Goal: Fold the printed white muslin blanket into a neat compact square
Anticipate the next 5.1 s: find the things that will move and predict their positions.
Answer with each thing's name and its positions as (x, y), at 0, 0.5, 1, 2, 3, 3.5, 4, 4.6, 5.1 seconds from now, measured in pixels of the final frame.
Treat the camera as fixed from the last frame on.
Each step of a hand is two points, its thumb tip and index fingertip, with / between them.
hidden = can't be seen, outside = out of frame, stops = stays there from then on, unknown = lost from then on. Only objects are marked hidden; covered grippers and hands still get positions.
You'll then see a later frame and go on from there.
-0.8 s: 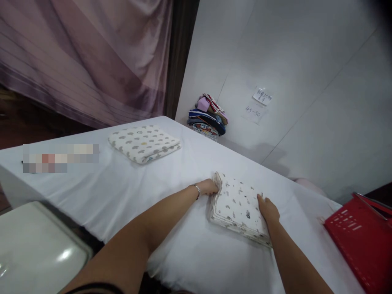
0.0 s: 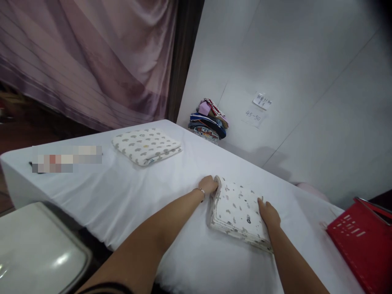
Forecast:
white muslin blanket with small prints: (241, 212) (240, 209) (238, 208) (241, 210) (240, 209) (242, 210) (244, 208) (238, 206) (232, 205)
left hand: (216, 184)/(213, 184) (215, 177)/(217, 177) (214, 178)/(218, 177) (215, 176)/(218, 175) (216, 173)/(216, 170) (226, 188)/(226, 182) (228, 187)/(226, 179) (227, 209)/(228, 196) (229, 194)/(224, 181)
right hand: (259, 199)/(264, 204) (259, 199)/(264, 204) (240, 200)/(244, 189) (222, 222)/(213, 206) (219, 223)/(211, 205) (215, 229)/(211, 210) (225, 228)/(223, 208) (258, 224)/(260, 214) (243, 194)/(247, 187)

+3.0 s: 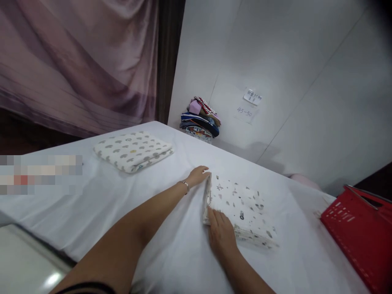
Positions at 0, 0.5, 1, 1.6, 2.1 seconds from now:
white muslin blanket with small prints: (237, 209) (239, 209) (241, 208) (235, 206) (229, 205)
left hand: (210, 174)/(211, 170) (222, 188)/(221, 182) (224, 188)/(221, 179) (224, 210)/(224, 196) (225, 194)/(220, 181)
right hand: (216, 226)/(207, 209) (212, 232)/(207, 213) (223, 231)/(219, 211) (256, 222)/(257, 211) (239, 192)/(243, 185)

